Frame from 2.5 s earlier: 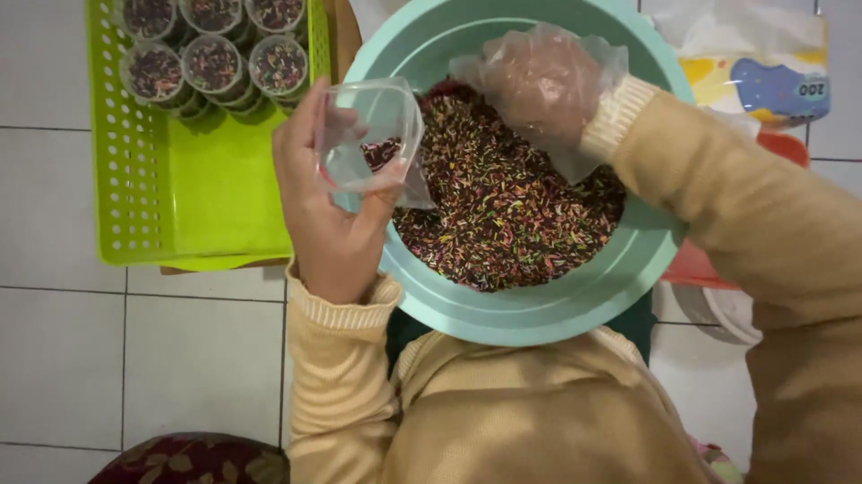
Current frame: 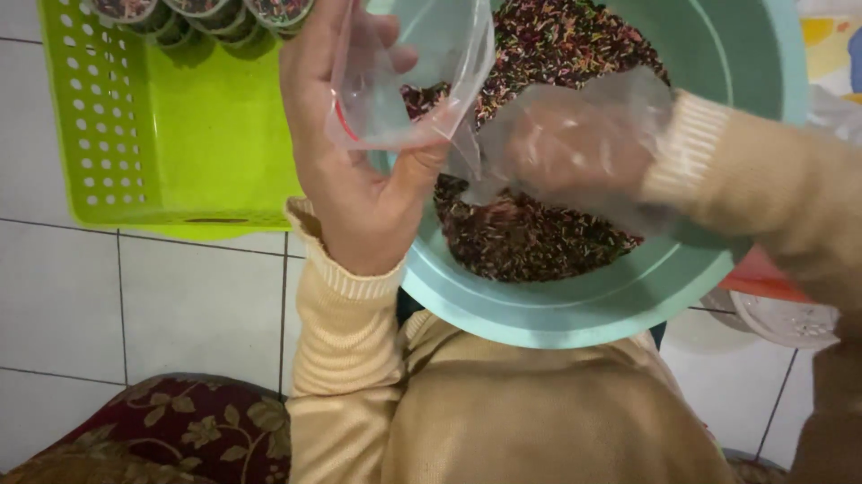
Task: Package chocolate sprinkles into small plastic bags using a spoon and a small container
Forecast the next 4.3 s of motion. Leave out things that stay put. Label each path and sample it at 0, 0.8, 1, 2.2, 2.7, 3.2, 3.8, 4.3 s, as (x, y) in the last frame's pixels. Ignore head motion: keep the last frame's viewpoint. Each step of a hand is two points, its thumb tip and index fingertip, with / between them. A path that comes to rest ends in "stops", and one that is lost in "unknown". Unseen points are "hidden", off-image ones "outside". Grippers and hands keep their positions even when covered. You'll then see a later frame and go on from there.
small clear plastic zip bag: (411, 81) (418, 79) (436, 78) (437, 85) (464, 91) (506, 84) (518, 100) (530, 91)
dark red plastic spoon: (501, 208) hidden hidden hidden (559, 205) (735, 80) (659, 102) (677, 124)
left hand: (449, 106)/outside (453, 104)/(349, 2) (470, 116)/(366, 2) (464, 117)/(362, 4) (473, 117)/(401, 11) (520, 113)/outside (544, 128)/(533, 56) (553, 131)/(535, 46)
right hand: (523, 165)/(516, 160) (707, 73)/(646, 49) (625, 99)/(577, 91) (546, 214)/(479, 188) (602, 182)/(552, 190) (832, 65)/(813, 59) (747, 92)/(721, 99) (748, 142)/(740, 122)

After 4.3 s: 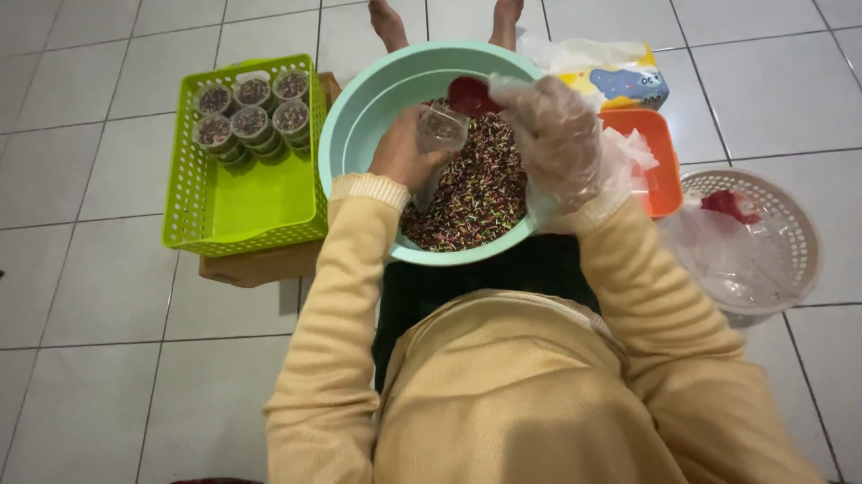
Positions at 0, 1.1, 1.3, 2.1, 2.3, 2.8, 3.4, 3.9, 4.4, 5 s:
dark red plastic spoon: (473, 95) (479, 89) (501, 103) (476, 100) (481, 96) (506, 125) (461, 101) (491, 123) (457, 107) (490, 124)
right hand: (510, 96)/(494, 85) (515, 93)/(508, 76) (531, 97)/(521, 88) (521, 86)/(508, 96) (518, 90)/(506, 81) (545, 110)/(525, 126) (499, 93)/(498, 83) (521, 102)/(500, 120) (499, 98)/(486, 92) (529, 103)/(508, 115)

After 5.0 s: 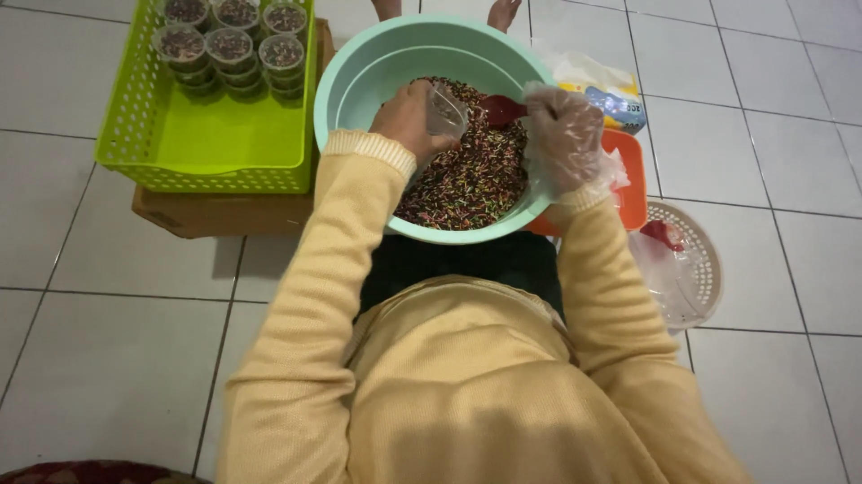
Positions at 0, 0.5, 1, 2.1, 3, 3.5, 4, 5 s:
dark red plastic spoon: (504, 110) (485, 85) (500, 115) (492, 104) (514, 106) (512, 104) (516, 100) (519, 104)
right hand: (546, 98)/(524, 105) (534, 83)/(520, 80) (537, 92)/(517, 109) (525, 96)/(506, 94) (548, 97)/(524, 103) (557, 87)/(542, 94) (550, 88)/(530, 85) (547, 93)/(529, 108)

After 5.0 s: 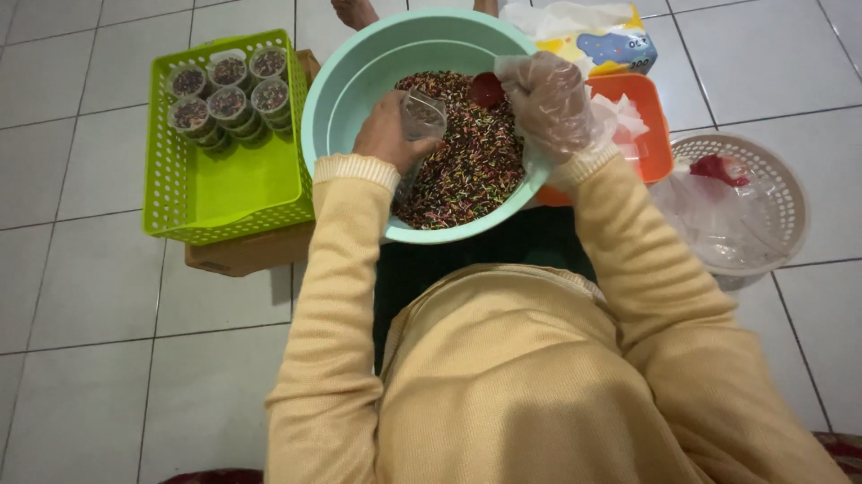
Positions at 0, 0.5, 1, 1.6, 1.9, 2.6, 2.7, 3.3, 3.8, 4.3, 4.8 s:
dark red plastic spoon: (488, 89) (477, 79) (468, 59) (484, 91) (490, 95) (475, 93) (477, 93) (444, 78) (473, 94) (469, 81) (472, 92)
left hand: (439, 147)/(406, 100) (441, 149)/(409, 102) (440, 146)/(411, 103) (452, 150)/(423, 108) (440, 150)/(404, 107) (439, 146)/(404, 99) (439, 146)/(404, 98) (440, 146)/(409, 102) stops
right hand: (515, 69)/(498, 90) (515, 55)/(502, 66) (481, 45)/(466, 37) (495, 90)/(489, 81) (486, 101)/(490, 76) (504, 88)/(487, 82) (507, 83)/(489, 84) (495, 90)/(472, 81) (506, 84)/(486, 86) (507, 86)/(478, 85) (511, 88)/(492, 84)

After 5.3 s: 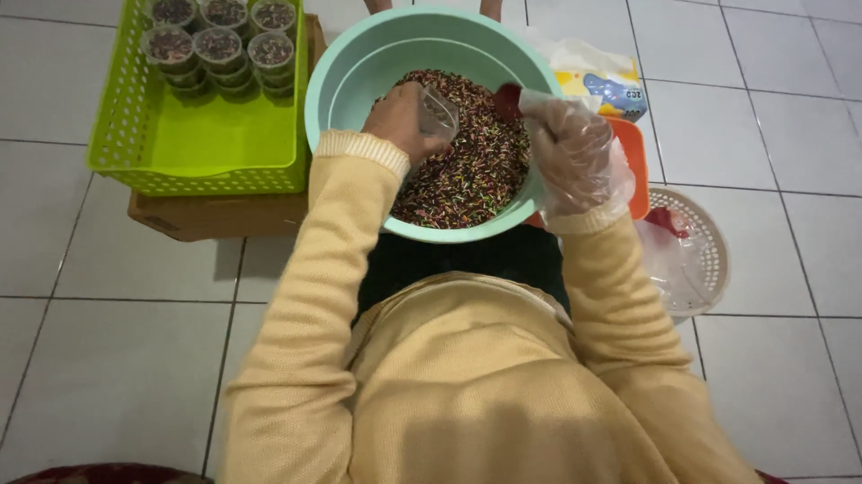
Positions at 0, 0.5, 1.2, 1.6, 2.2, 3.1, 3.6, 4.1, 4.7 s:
dark red plastic spoon: (508, 101) (501, 95) (506, 110) (476, 88) (506, 103) (506, 92) (493, 107) (488, 82) (513, 102)
right hand: (538, 110)/(518, 104) (541, 98)/(526, 99) (547, 104)/(527, 102) (525, 99)/(510, 96) (551, 103)/(532, 102) (550, 94)/(530, 100) (525, 100)/(506, 99) (540, 82)/(520, 82) (548, 104)/(531, 107)

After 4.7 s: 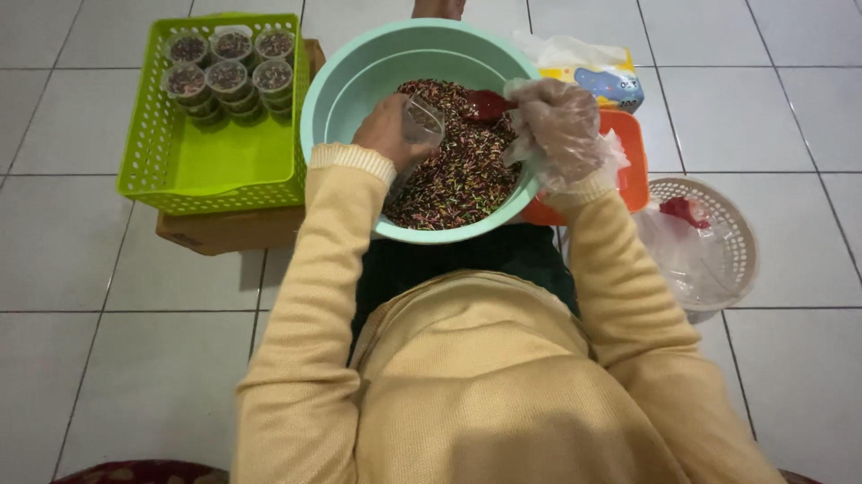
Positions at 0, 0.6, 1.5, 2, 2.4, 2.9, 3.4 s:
dark red plastic spoon: (489, 105) (464, 89) (457, 86) (472, 106) (451, 93) (474, 106) (474, 107)
right hand: (524, 103)/(506, 107) (497, 92)/(477, 89) (503, 96)/(481, 92) (511, 101)/(493, 102) (497, 106)/(477, 101) (508, 105)/(491, 105) (518, 102)/(502, 105)

